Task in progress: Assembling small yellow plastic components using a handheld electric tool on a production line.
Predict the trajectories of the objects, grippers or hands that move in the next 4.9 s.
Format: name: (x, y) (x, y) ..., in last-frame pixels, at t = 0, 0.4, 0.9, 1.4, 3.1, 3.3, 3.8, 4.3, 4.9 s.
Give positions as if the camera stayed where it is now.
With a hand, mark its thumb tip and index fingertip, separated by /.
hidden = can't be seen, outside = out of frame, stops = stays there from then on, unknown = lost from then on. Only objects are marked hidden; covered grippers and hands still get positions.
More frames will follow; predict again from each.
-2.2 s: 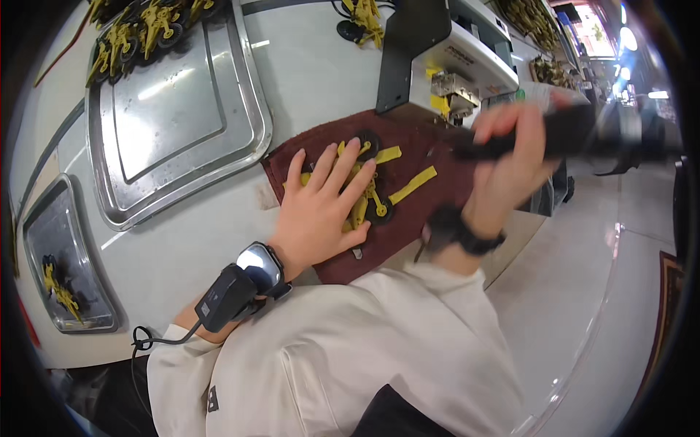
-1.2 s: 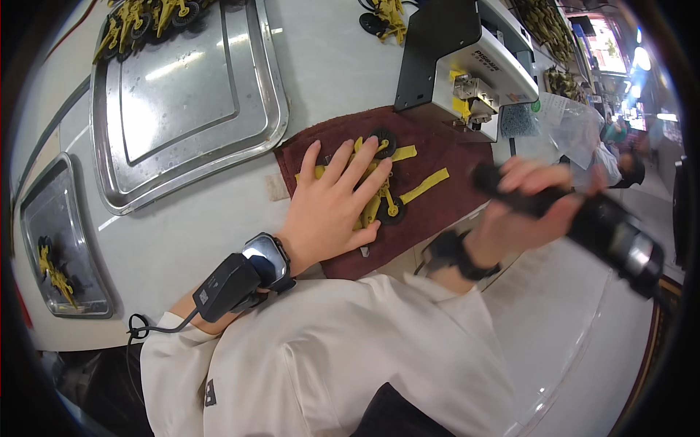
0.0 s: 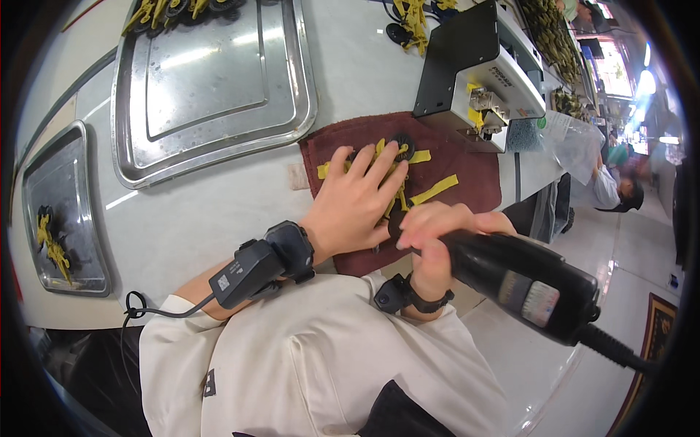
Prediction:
black electric screwdriver: (503, 273) (532, 241) (533, 223) (532, 222) (599, 185) (585, 135) (537, 242) (531, 211) (587, 151)
yellow toy motorcycle: (385, 186) (386, 206) (57, 196) (46, 191) stops
left hand: (387, 219)/(406, 165) (376, 241)/(402, 181) (75, 191)/(56, 166) (349, 231)/(356, 157) (393, 239)/(391, 161) (385, 229)/(395, 160) (387, 232)/(405, 181) stops
right hand: (423, 244)/(482, 209) (577, 275)/(575, 186) (552, 215)/(550, 196) (534, 204)/(549, 201) (614, 174)/(615, 153) (586, 112)/(589, 102) (541, 260)/(557, 184) (494, 202)/(520, 170) (580, 119)/(592, 117)

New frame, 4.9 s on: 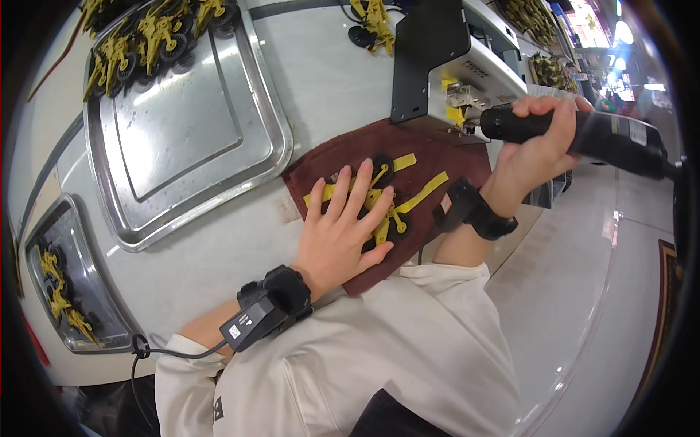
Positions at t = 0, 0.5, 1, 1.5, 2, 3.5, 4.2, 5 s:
black electric screwdriver: (574, 133) (509, 233) (589, 188) (532, 222) (509, 151) (515, 237) (555, 147) (538, 142)
left hand: (385, 244)/(389, 192) (386, 243)/(387, 197) (388, 243)/(392, 191) (386, 241)/(392, 189) (389, 244)/(388, 191) (380, 239)/(391, 182) (376, 238)/(388, 183) (371, 235)/(385, 182)
right hand: (564, 102)/(575, 94) (482, 243)/(516, 159) (595, 159)/(593, 140) (527, 213)/(552, 156) (473, 133)/(497, 104) (467, 211)/(510, 187) (525, 125)/(547, 108) (496, 122)/(516, 106)

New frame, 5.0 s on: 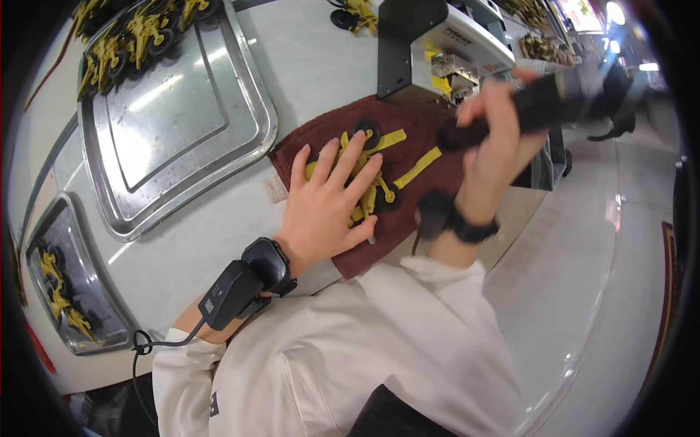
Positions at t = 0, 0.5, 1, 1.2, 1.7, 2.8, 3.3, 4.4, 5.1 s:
black electric screwdriver: (536, 106) (593, 104) (542, 214) (524, 251) (498, 249) (515, 198) (532, 192) (529, 177) (528, 174)
yellow toy motorcycle: (363, 175) (372, 177) (370, 174) (368, 178) (362, 177) hidden (48, 261) stops
yellow toy motorcycle: (108, 56) (108, 56) (108, 56) (108, 56) (108, 56) (116, 46) (376, 169) (367, 174) (367, 174)
left hand: (368, 215)/(380, 159) (370, 221)/(386, 163) (372, 218)/(386, 159) (373, 219)/(387, 161) (383, 222)/(384, 159) (111, 72)/(118, 24) (369, 213)/(372, 132) (456, 39)/(452, 10) (453, 45)/(455, 11)
right hand: (490, 86)/(510, 72) (572, 55)/(595, 62) (513, 201)/(565, 129) (470, 240)/(528, 177) (406, 224)/(466, 191) (513, 196)/(522, 158) (546, 198)/(540, 150) (534, 171)/(529, 143) (539, 177)/(531, 143)

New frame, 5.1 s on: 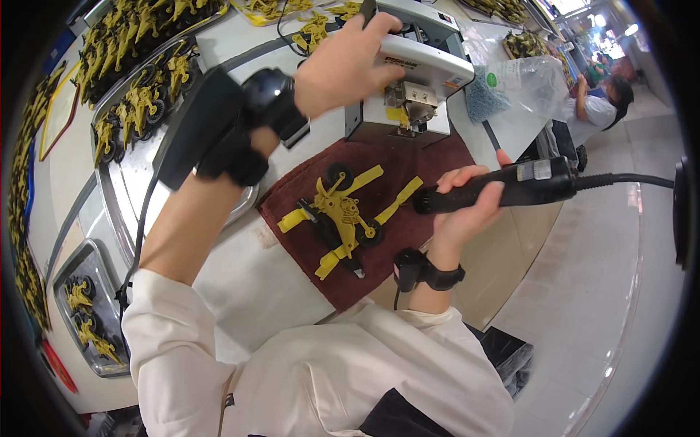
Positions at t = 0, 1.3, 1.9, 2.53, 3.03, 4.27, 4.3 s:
black electric screwdriver: (500, 188) (503, 88) (535, 107) (548, 92) (475, 186) (445, 195) (447, 206)
yellow toy motorcycle: (342, 213) (342, 213) (342, 213) (357, 217) (350, 213) stops
left hand: (401, 77)/(397, 41) (434, 70)/(429, 40) (433, 80)/(430, 51) (373, 256)/(366, 190) (364, 253)/(344, 185) (366, 253)/(350, 190) (366, 254)/(350, 192)
right hand: (508, 189)/(502, 154) (494, 68)/(496, 72) (533, 83)/(541, 86) (518, 59)/(536, 37) (467, 195)/(487, 101) (389, 205)/(424, 156) (387, 208)/(422, 160)

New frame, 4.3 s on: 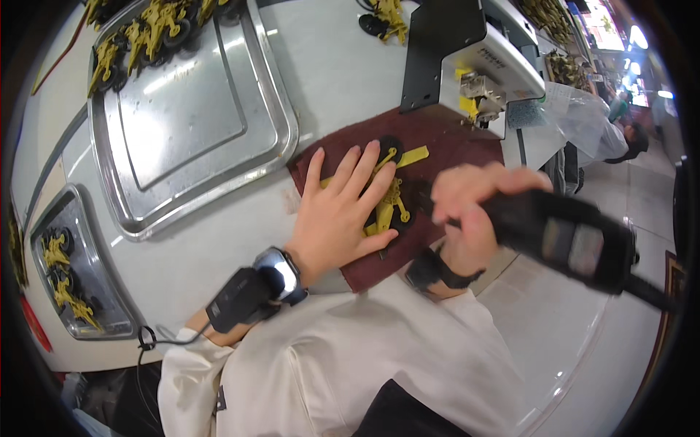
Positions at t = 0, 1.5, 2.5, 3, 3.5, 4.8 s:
black electric screwdriver: (530, 227) (604, 209) (541, 161) (524, 138) (523, 138) (528, 142)
left hand: (392, 236)/(392, 168) (392, 234)/(401, 183) (390, 237)/(402, 182) unknown
right hand: (469, 211)/(515, 173) (626, 199)/(613, 161) (514, 127)/(544, 101) (485, 112)/(517, 85) (537, 130)/(518, 79) (595, 193)/(534, 84)

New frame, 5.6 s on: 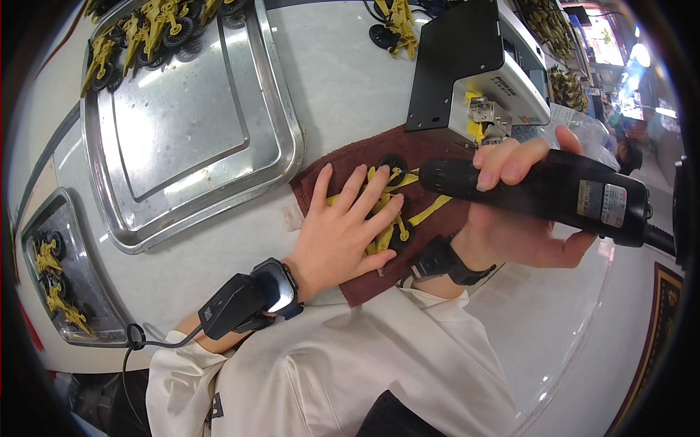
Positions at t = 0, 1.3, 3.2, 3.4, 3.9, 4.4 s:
black electric screwdriver: (538, 189) (535, 173) (515, 291) (513, 287) (554, 243) (541, 298)
right hand: (600, 234)/(565, 115) (606, 236)/(556, 91) (528, 346)/(541, 251) (523, 334)/(532, 242) (591, 272)/(576, 202) (564, 339)/(581, 251)

